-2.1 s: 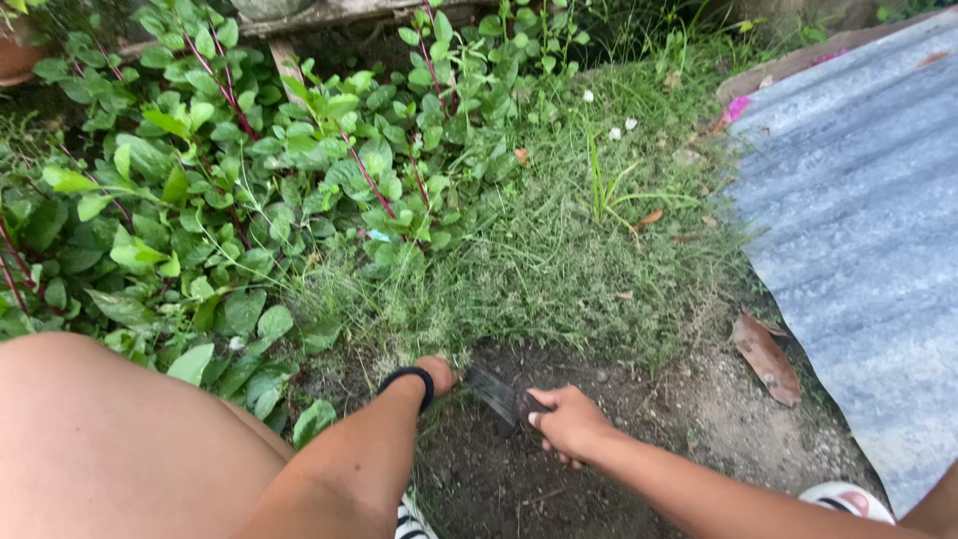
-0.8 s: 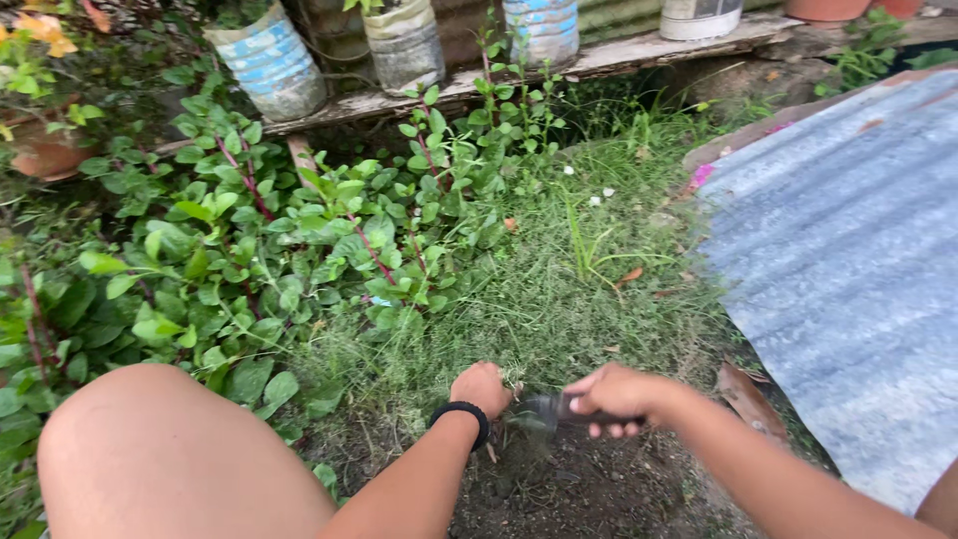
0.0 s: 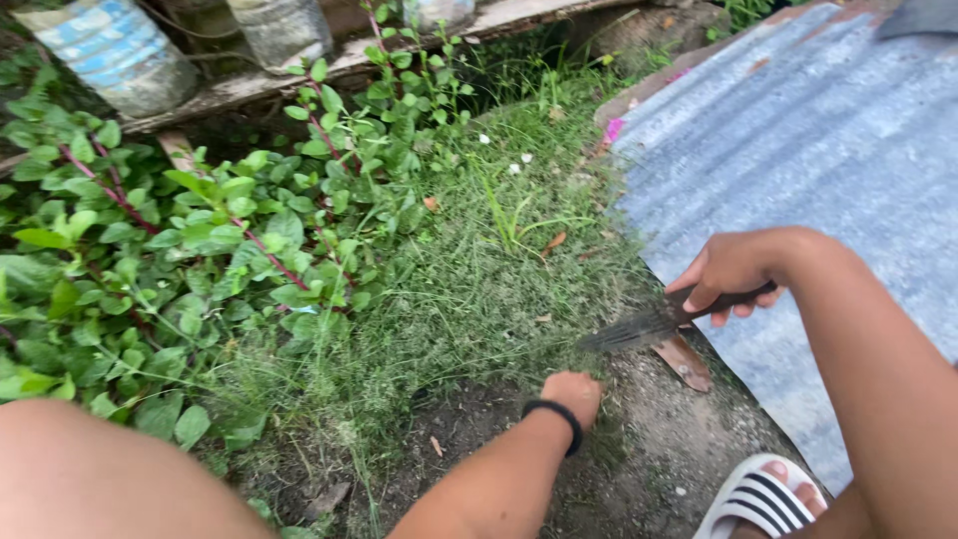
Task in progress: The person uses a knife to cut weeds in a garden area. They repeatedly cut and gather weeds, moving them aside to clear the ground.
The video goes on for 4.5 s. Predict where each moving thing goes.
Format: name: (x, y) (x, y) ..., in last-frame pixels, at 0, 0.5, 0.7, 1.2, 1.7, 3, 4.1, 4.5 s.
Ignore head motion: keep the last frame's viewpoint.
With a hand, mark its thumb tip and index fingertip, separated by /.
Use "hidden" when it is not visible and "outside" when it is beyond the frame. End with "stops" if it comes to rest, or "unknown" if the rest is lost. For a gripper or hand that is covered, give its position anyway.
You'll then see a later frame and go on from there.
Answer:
knife with dark handle: (671, 316) (671, 324) (679, 325) (690, 319) (694, 331) (700, 341) (692, 338) (665, 331)
bunch of grassy weeds: (596, 392) (570, 388) (574, 374) (609, 374) (594, 360) (586, 371) (572, 388) (520, 393)
left hand: (585, 399)/(591, 395) (547, 382)/(547, 377) (555, 370)/(558, 363) (594, 386)/(602, 371) (580, 378)/(581, 361) (565, 372)/(564, 367) (554, 406)/(564, 394) (498, 409)/(496, 396)
right hand: (694, 310)/(668, 301) (711, 324)/(676, 313) (714, 327)/(680, 316) (719, 323)/(689, 307) (724, 336)/(693, 321) (728, 342)/(698, 333) (718, 330)/(696, 325) (688, 325)/(671, 321)

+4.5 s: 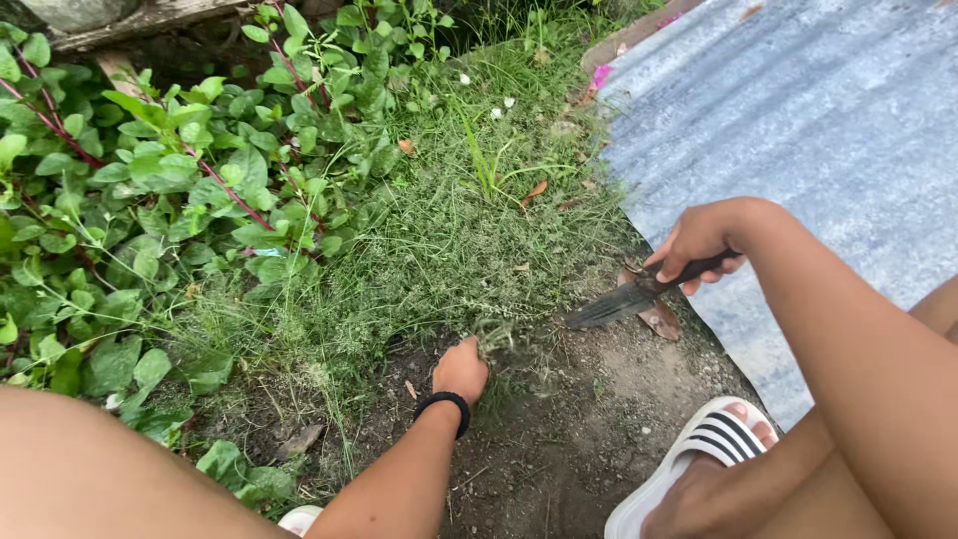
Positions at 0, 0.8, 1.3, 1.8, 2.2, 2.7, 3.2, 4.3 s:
knife with dark handle: (647, 287) (654, 280) (667, 294) (665, 295) (665, 292) (663, 293) (662, 307) (691, 309)
bunch of grassy weeds: (500, 347) (560, 325) (554, 331) (551, 332) stops
left hand: (478, 362)/(476, 350) (551, 346)/(543, 329) (535, 335)/(542, 330) (534, 336)/(545, 325) stops
right hand: (670, 281)/(653, 277) (668, 276)/(651, 270) (689, 294)/(666, 286) (690, 296)/(667, 290) (689, 292)/(667, 287) (692, 294)/(666, 287) (682, 304)/(665, 301) (715, 303)/(696, 300)

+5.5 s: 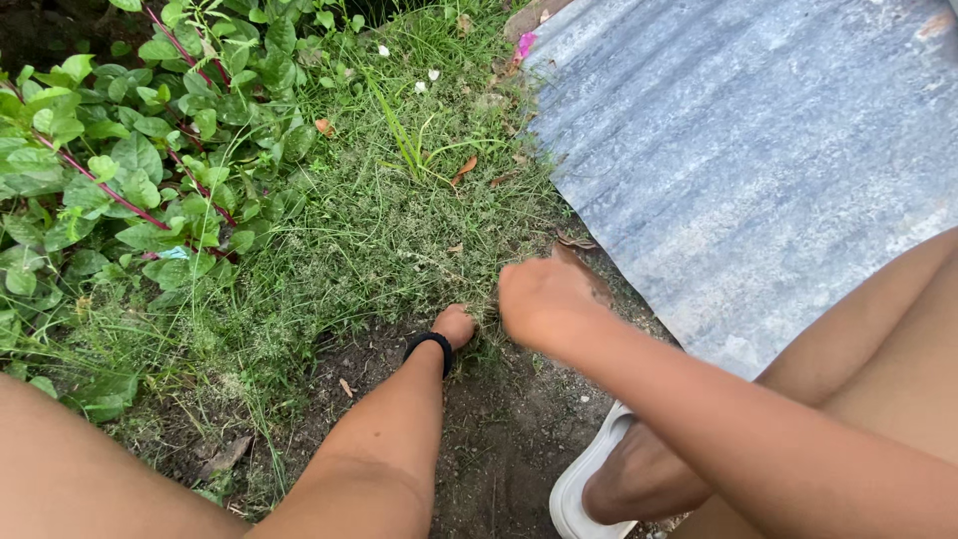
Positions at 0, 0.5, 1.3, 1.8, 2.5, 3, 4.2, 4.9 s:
knife with dark handle: hidden hidden (541, 268) (494, 250) (484, 244) (480, 231) (325, 289) (245, 345)
bunch of grassy weeds: (482, 314) (454, 334) (406, 330) (319, 329) (380, 369) (407, 401) (253, 422) outside
left hand: (466, 320)/(470, 304) (438, 348)/(442, 339) (383, 329)/(393, 317) (300, 342)/(285, 323) (364, 379)/(343, 383) (444, 418)/(412, 383) (251, 447)/(240, 441) outside
right hand: (524, 307)/(520, 299) (503, 328)/(500, 321) (548, 253)/(539, 254) (508, 233)/(493, 229) (498, 230)/(481, 226) (490, 220)/(476, 216) (348, 279)/(319, 259) (278, 337)/(247, 314)

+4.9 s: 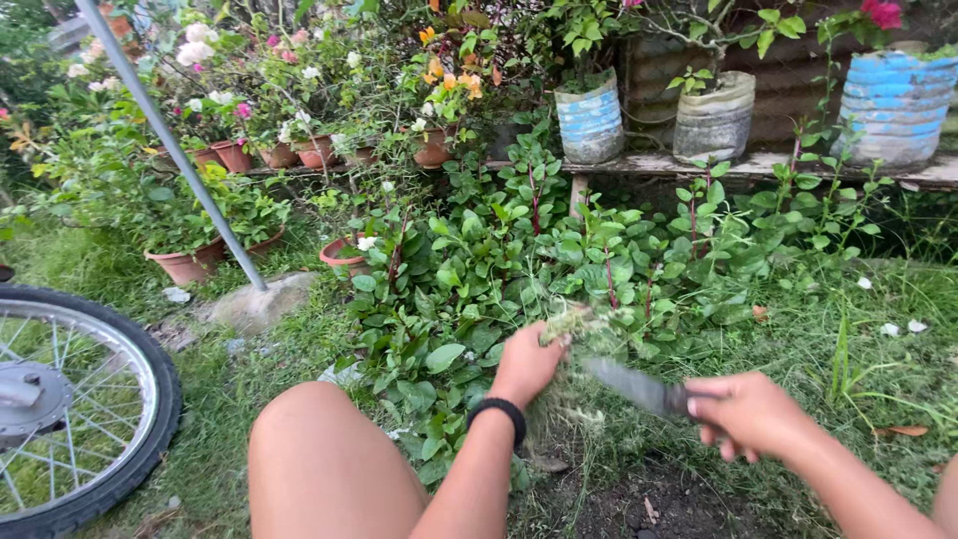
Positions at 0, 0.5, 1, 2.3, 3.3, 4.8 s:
knife with dark handle: (671, 398) (551, 240) (58, 301) outside outside (870, 338)
bunch of grassy weeds: (572, 332) (431, 252) (13, 392) outside hidden hidden
left hand: (564, 339)/(561, 340) (442, 257)/(419, 258) (51, 392)/outside outside outside (726, 405)/(668, 353)
right hand: (696, 408)/(682, 384) (535, 253)/(541, 245) (22, 339)/(94, 311) unknown

